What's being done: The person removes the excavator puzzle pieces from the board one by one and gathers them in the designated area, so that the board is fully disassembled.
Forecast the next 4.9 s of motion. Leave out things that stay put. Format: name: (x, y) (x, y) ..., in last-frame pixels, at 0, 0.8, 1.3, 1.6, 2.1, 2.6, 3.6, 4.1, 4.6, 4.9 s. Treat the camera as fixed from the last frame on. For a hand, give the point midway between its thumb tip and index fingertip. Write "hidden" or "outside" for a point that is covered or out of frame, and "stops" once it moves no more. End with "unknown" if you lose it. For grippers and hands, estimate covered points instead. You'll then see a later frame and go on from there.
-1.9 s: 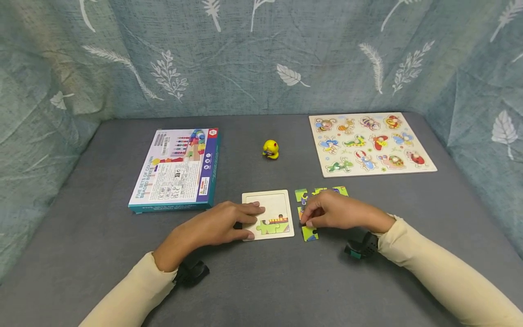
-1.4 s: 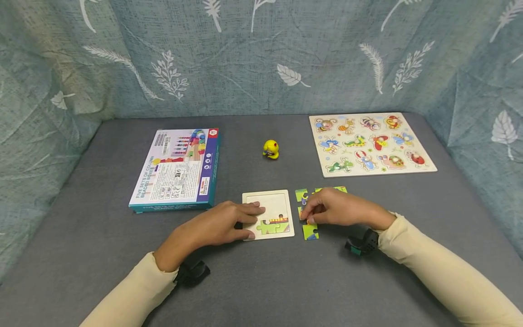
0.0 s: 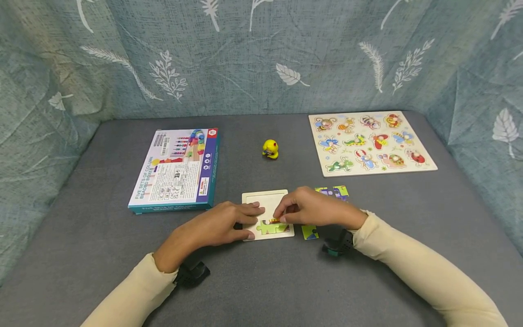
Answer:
green edge puzzle piece with tabs: (266, 228) (266, 228) (266, 228) (267, 227) (267, 228) (270, 226) (289, 221) (306, 222) (316, 224) (320, 224)
right hand: (268, 219) (262, 218) (259, 221) (257, 219) (256, 221) (258, 218) (277, 214) (291, 214) (301, 216) (306, 218)

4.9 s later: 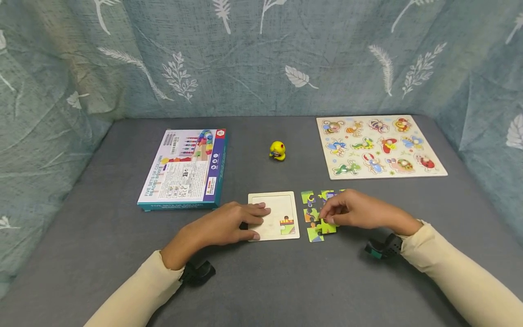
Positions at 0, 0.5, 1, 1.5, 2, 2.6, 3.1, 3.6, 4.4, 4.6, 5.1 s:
green edge puzzle piece with tabs: (327, 226) (332, 231) (335, 232) stops
left hand: (253, 227) (254, 227) (253, 227) (253, 227) (255, 225) (262, 222) (264, 229) stops
right hand: (313, 220) (317, 222) (320, 224) (321, 222) (317, 217) (296, 213) (284, 218) (279, 218) (278, 217) (277, 217) (275, 219)

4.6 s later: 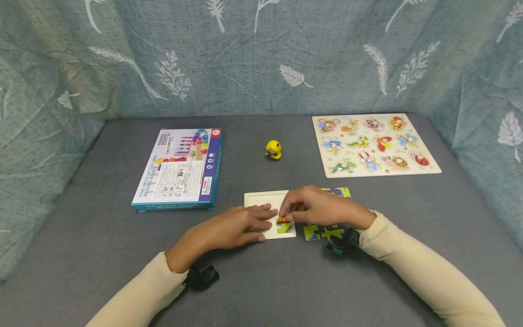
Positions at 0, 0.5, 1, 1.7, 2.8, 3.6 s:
green and orange corner puzzle piece: (284, 225) (285, 226) (285, 227) (299, 222) (330, 218) (349, 222)
right hand: (273, 216) (271, 219) (272, 223) (284, 215) (313, 209) (331, 211)

